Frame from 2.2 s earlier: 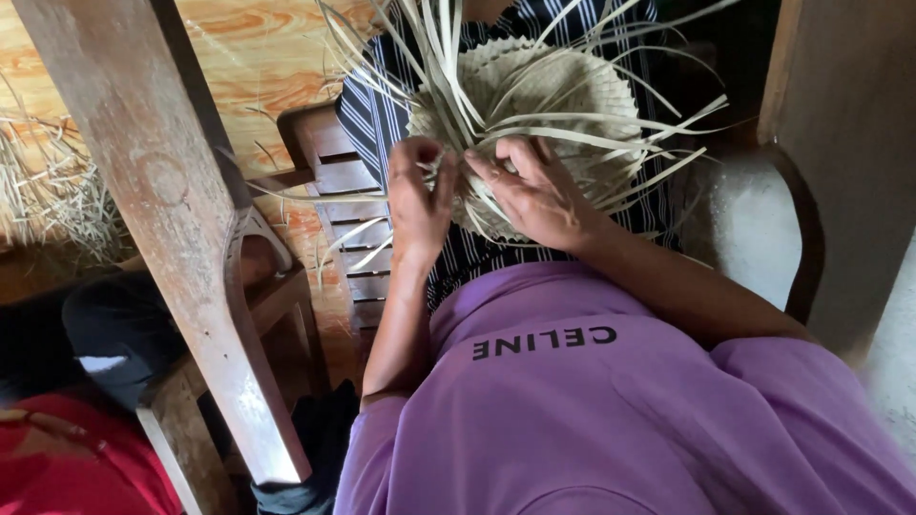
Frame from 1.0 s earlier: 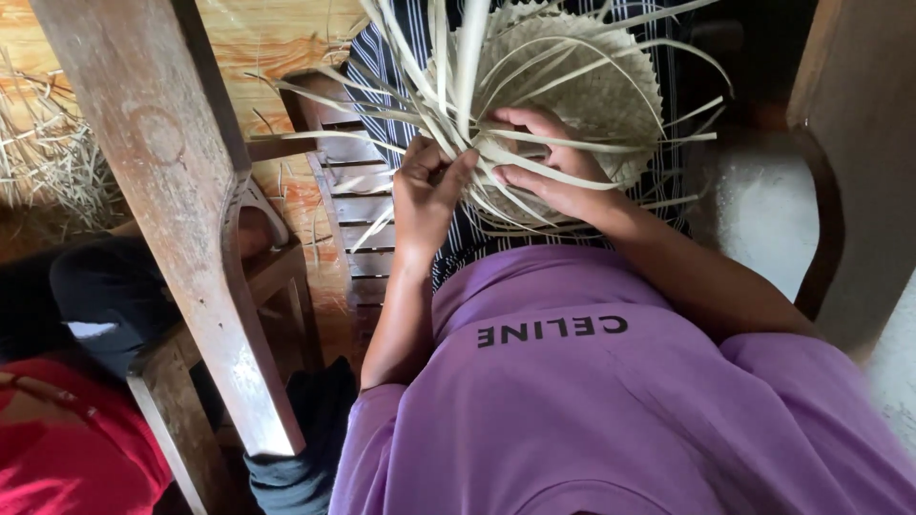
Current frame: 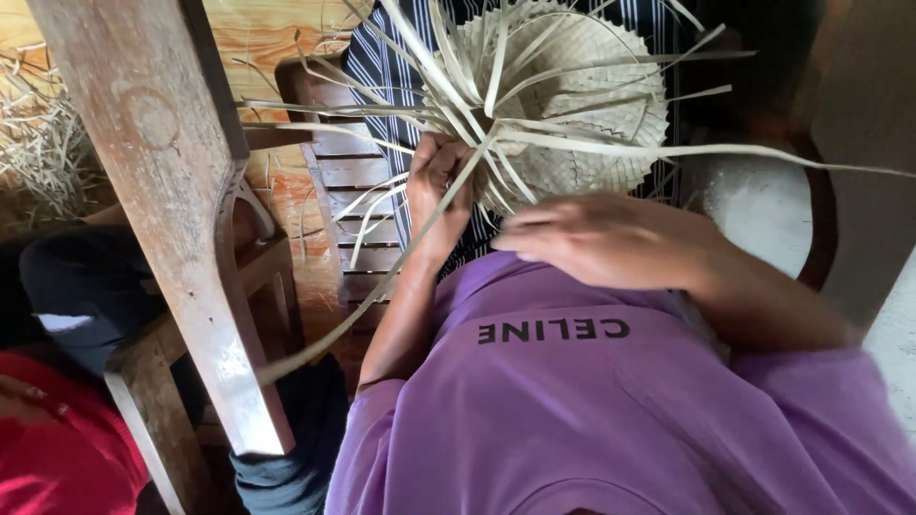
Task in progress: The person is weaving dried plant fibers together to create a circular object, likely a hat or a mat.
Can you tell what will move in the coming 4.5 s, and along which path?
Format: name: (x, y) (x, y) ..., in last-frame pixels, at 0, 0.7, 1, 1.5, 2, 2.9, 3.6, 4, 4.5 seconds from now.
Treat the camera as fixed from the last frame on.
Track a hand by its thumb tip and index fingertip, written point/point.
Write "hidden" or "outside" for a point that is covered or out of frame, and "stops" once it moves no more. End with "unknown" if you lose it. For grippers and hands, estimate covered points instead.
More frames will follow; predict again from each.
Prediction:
woven straw piece with loose strands: (508, 129) (490, 137) (492, 142) (494, 143) (493, 148) (488, 148) (493, 149) (493, 149) (483, 151)
left hand: (469, 154)/(478, 159) (467, 155)/(456, 174) (464, 154)/(463, 162) (459, 156)/(459, 150) (461, 173)/(466, 175) (457, 183)/(464, 180) (462, 178)/(466, 176) (467, 179)/(470, 179) (470, 187)/(474, 191)
right hand: (546, 247)/(503, 244) (463, 114)/(468, 118) (476, 136)/(485, 136) (458, 112)/(469, 115) (482, 158)/(481, 145) (455, 184)/(483, 186) (483, 197)/(490, 201) (488, 201)/(491, 204) (476, 193)/(465, 203)

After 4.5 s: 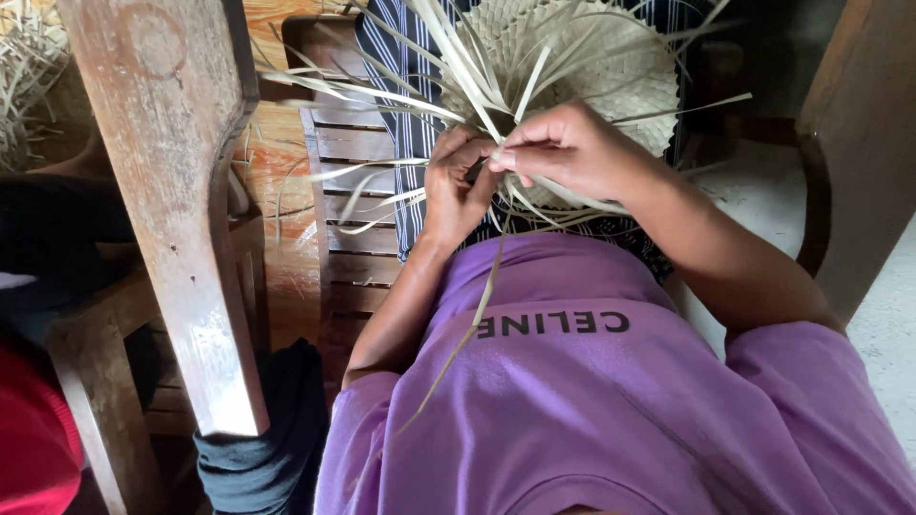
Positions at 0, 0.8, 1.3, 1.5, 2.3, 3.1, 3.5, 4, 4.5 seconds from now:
left hand: (496, 157)/(500, 161) (497, 152)/(497, 165) (495, 152)/(492, 175) (492, 149)/(495, 156) (507, 163)/(502, 176) (502, 159)/(506, 170) (501, 156)/(494, 152) (493, 154)/(504, 139) (464, 56)/(436, 13)
right hand: (510, 157)/(498, 167) (493, 128)/(503, 132) (501, 176)/(518, 178) (515, 182)/(533, 174) (514, 154)/(491, 145) (501, 148)/(473, 133) (513, 146)/(500, 135) (510, 151)/(520, 154) (523, 155)/(478, 154)

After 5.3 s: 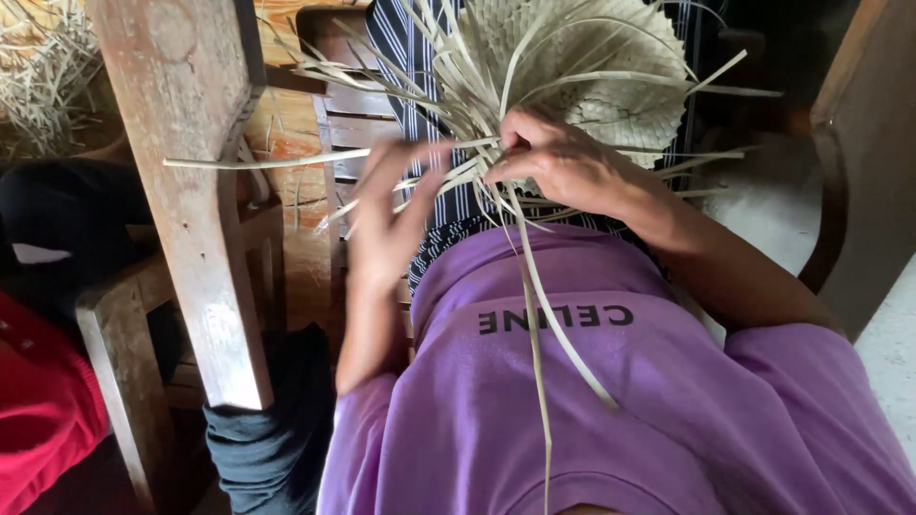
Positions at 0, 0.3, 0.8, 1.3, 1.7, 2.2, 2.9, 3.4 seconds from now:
woven straw piece with loose strands: (518, 117) (525, 120) (521, 127) (511, 138) (512, 143) (512, 144) (509, 140) (501, 148)
left hand: (435, 173)/(442, 160) (498, 127)/(484, 126) (501, 166)/(498, 162) (492, 182)/(489, 180) (456, 201)/(454, 198) (485, 190)/(481, 197) (479, 193)/(489, 196) (457, 184)/(456, 199)
right hand: (516, 156)/(490, 178) (541, 179)/(520, 199) (551, 164)/(527, 165) (517, 175)/(497, 170) (518, 178)/(504, 180) (508, 182)/(486, 175) (470, 185)/(482, 188) (499, 154)/(518, 152)

